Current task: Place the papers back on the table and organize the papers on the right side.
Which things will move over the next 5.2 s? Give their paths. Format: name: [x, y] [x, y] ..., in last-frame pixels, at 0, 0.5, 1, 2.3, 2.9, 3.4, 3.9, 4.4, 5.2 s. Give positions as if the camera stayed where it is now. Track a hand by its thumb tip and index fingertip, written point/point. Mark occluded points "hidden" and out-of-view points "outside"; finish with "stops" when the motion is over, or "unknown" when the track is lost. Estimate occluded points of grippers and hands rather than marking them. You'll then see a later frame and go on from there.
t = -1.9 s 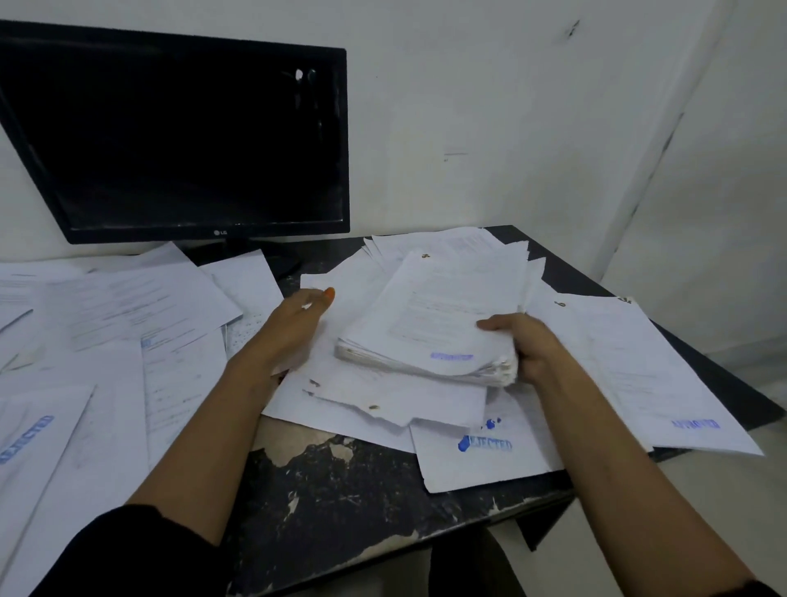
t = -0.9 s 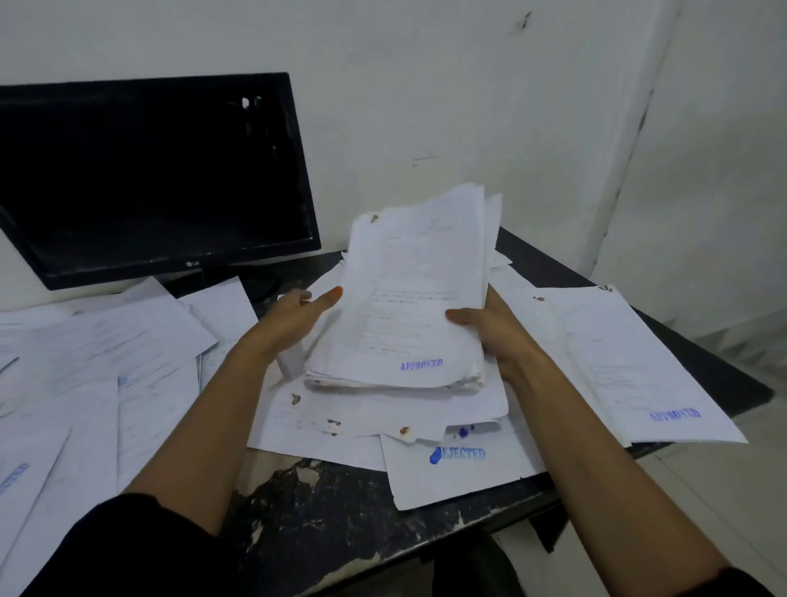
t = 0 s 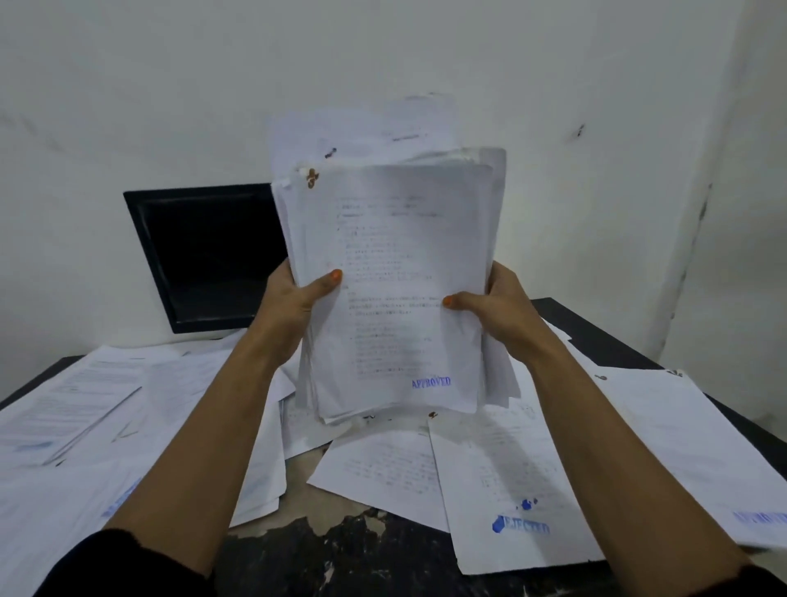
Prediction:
thick stack of papers: [393, 281] [386, 316] [379, 325] [379, 330] [383, 337] [388, 341] [388, 342] [401, 324] [415, 401]
left hand: [338, 273]/[330, 251] [331, 286]/[322, 271] [331, 274]/[320, 265] [329, 291]/[313, 273] [457, 210]/[400, 121] [462, 221]/[428, 174] [465, 230]/[442, 208] [349, 253]/[264, 199] [358, 371]/[371, 387]
right hand: [444, 297]/[453, 266] [443, 280]/[454, 262] [423, 288]/[430, 273] [418, 289]/[442, 261] [420, 305]/[442, 278] [422, 304]/[443, 277] [422, 295]/[440, 264] [447, 275]/[460, 255] [454, 372]/[452, 375]

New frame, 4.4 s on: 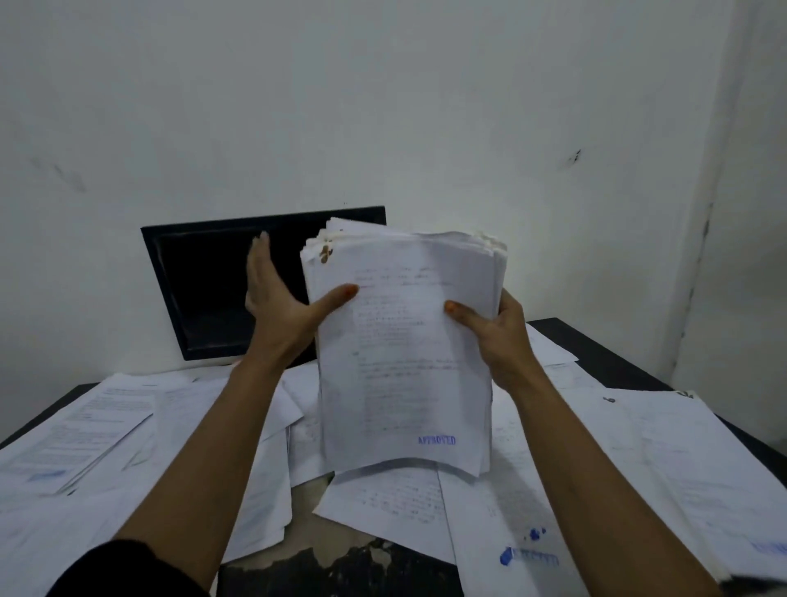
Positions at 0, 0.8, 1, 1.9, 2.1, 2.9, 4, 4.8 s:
thick stack of papers: [403, 351] [420, 427] [421, 449] [526, 489] [524, 485] [584, 469] [539, 425] [571, 433]
left hand: [352, 284]/[272, 234] [364, 397]/[376, 413] [366, 421]/[372, 432] [479, 462]/[447, 453] [463, 455]/[449, 451] [530, 436]/[494, 419] [500, 408]/[464, 410] [521, 402]/[488, 400]
right hand: [447, 303]/[460, 283] [458, 398]/[456, 400] [460, 426]/[463, 432] [577, 465]/[576, 442] [572, 463]/[568, 440] [643, 454]/[649, 439] [586, 418]/[594, 410] [632, 428]/[631, 409]

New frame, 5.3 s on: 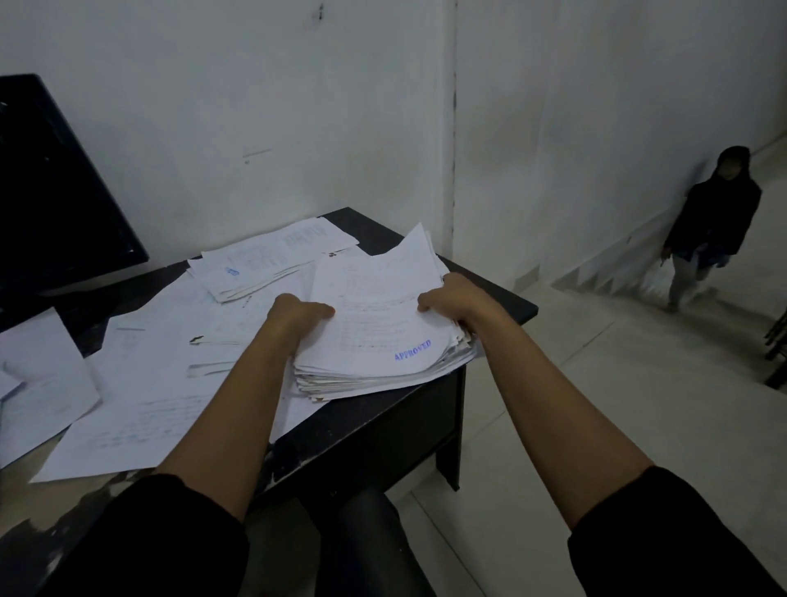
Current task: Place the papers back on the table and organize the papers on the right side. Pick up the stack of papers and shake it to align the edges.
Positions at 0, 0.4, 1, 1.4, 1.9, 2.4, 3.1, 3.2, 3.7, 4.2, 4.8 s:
thick stack of papers: [379, 320] [383, 319] [350, 284] [275, 243] [278, 326] [280, 321] [226, 260] [199, 247] [107, 270] [88, 275] [92, 280]
left hand: [337, 306]/[298, 306] [341, 310]/[313, 316] [302, 293]/[301, 293] [211, 244]/[218, 240] [231, 305]/[239, 314] [222, 293]/[242, 298] [168, 276]/[179, 270] [146, 265]/[146, 248] outside outside outside
right hand: [417, 304]/[433, 293] [414, 303]/[427, 285] [400, 269]/[407, 256] [333, 231]/[339, 223] [308, 300]/[313, 302] [315, 291]/[326, 293] [275, 259]/[278, 224] [253, 251]/[261, 213] [170, 224]/[186, 195] [124, 178]/[144, 149] [144, 237]/[162, 216]

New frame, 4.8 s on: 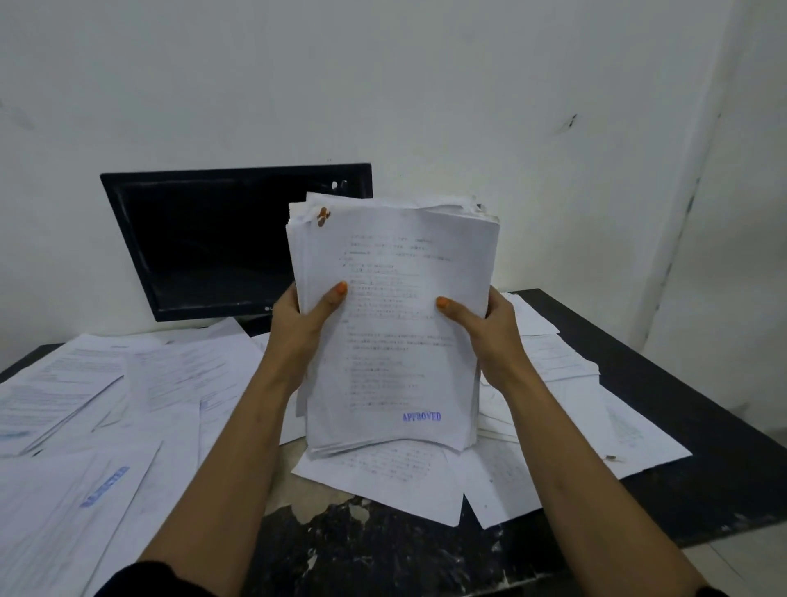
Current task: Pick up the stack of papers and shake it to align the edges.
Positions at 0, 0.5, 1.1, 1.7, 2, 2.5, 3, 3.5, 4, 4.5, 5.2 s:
thick stack of papers: [391, 326] [393, 361] [488, 310] [512, 318] [508, 318] [469, 330] [463, 326] [468, 328] [499, 321] [491, 323] [471, 331]
loose handwritten sheets: [510, 443] [510, 443] [510, 443] [510, 443] [510, 443] [510, 443] [510, 443] [510, 443] [510, 443] [496, 406] [460, 422]
left hand: [344, 289]/[334, 279] [360, 355]/[351, 342] [409, 321]/[423, 321] [433, 341]/[438, 327] [443, 338]/[445, 341] [448, 374]/[406, 338] [413, 351]/[414, 345] [454, 354]/[453, 351] [460, 353]/[438, 352] [465, 406]/[463, 379] [411, 406]/[400, 377]
right hand: [439, 301]/[449, 285] [434, 366]/[439, 338] [516, 337]/[524, 322] [510, 323]/[525, 322] [505, 325]/[521, 324] [481, 331]/[496, 333] [480, 320]/[477, 342] [482, 331]/[471, 336] [518, 340]/[515, 329] [518, 337]/[513, 326] [516, 343]/[496, 338]

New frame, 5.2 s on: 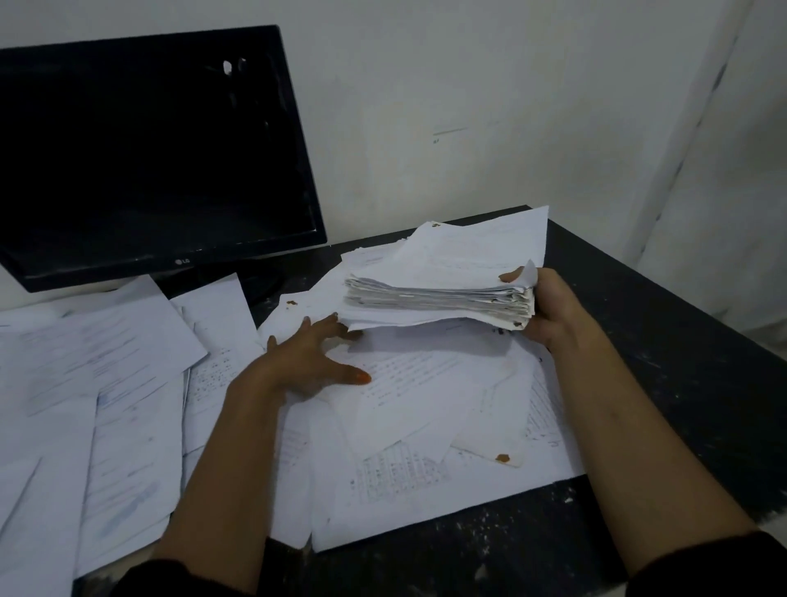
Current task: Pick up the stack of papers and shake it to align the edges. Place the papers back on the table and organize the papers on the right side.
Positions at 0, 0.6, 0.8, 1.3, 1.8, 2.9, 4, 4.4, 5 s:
thick stack of papers: [445, 271] [423, 306] [421, 308] [433, 308] [423, 349] [383, 290] [308, 301] [300, 311] [298, 382]
printed sheet stamped REJECTED: hidden hidden hidden hidden hidden hidden [301, 41] [289, 52] [302, 194]
loose handwritten sheets: [430, 406] [418, 430] [415, 430] [423, 449] [431, 508] stops
left hand: [371, 377]/[360, 334] [338, 365]/[308, 319] [333, 361]/[311, 312] [316, 334]/[288, 310] [306, 320]/[312, 326] [322, 286]/[291, 245] [220, 265]/[200, 229] [219, 264]/[202, 238] [238, 326]/[236, 332]
right hand: [503, 282]/[477, 278] [471, 306]/[463, 290] [467, 306]/[460, 286] [481, 298]/[469, 275] [469, 321]/[453, 299] [437, 273]/[454, 234] [394, 225]/[402, 197] [440, 183]/[393, 192] [383, 245]/[396, 278]

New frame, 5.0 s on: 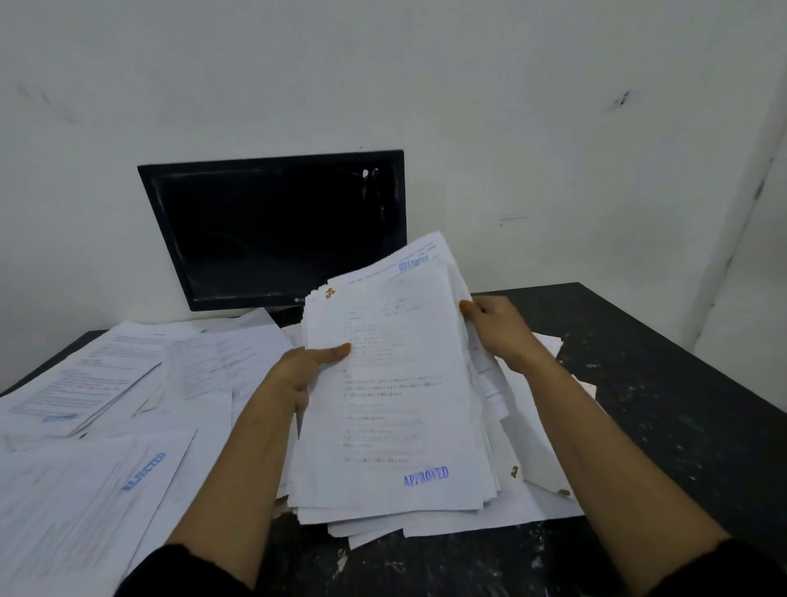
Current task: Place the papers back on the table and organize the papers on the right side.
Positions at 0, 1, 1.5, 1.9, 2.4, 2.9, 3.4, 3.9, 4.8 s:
thick stack of papers: [387, 400] [397, 435] [398, 437] [393, 449] [388, 455] [390, 457] [393, 455] [390, 446] [398, 429]
printed sheet stamped REJECTED: [412, 261] [458, 298] [463, 285] [377, 321] [374, 405] [396, 413] [390, 414] [394, 426] [400, 412]
left hand: [353, 349]/[344, 355] [336, 391]/[341, 366] [326, 367]/[340, 367] [294, 350]/[342, 368] [339, 390]/[341, 371] [352, 392]/[342, 370] [351, 391]/[321, 362] [347, 381]/[321, 364] [349, 390]/[341, 362]
right hand: [465, 301]/[473, 327] [478, 233]/[474, 229] [463, 225]/[465, 238] [343, 326]/[377, 353] [386, 366]/[390, 354] [452, 380]/[468, 388] [408, 478]/[411, 397] [438, 535]/[417, 432] [439, 424]/[463, 382]

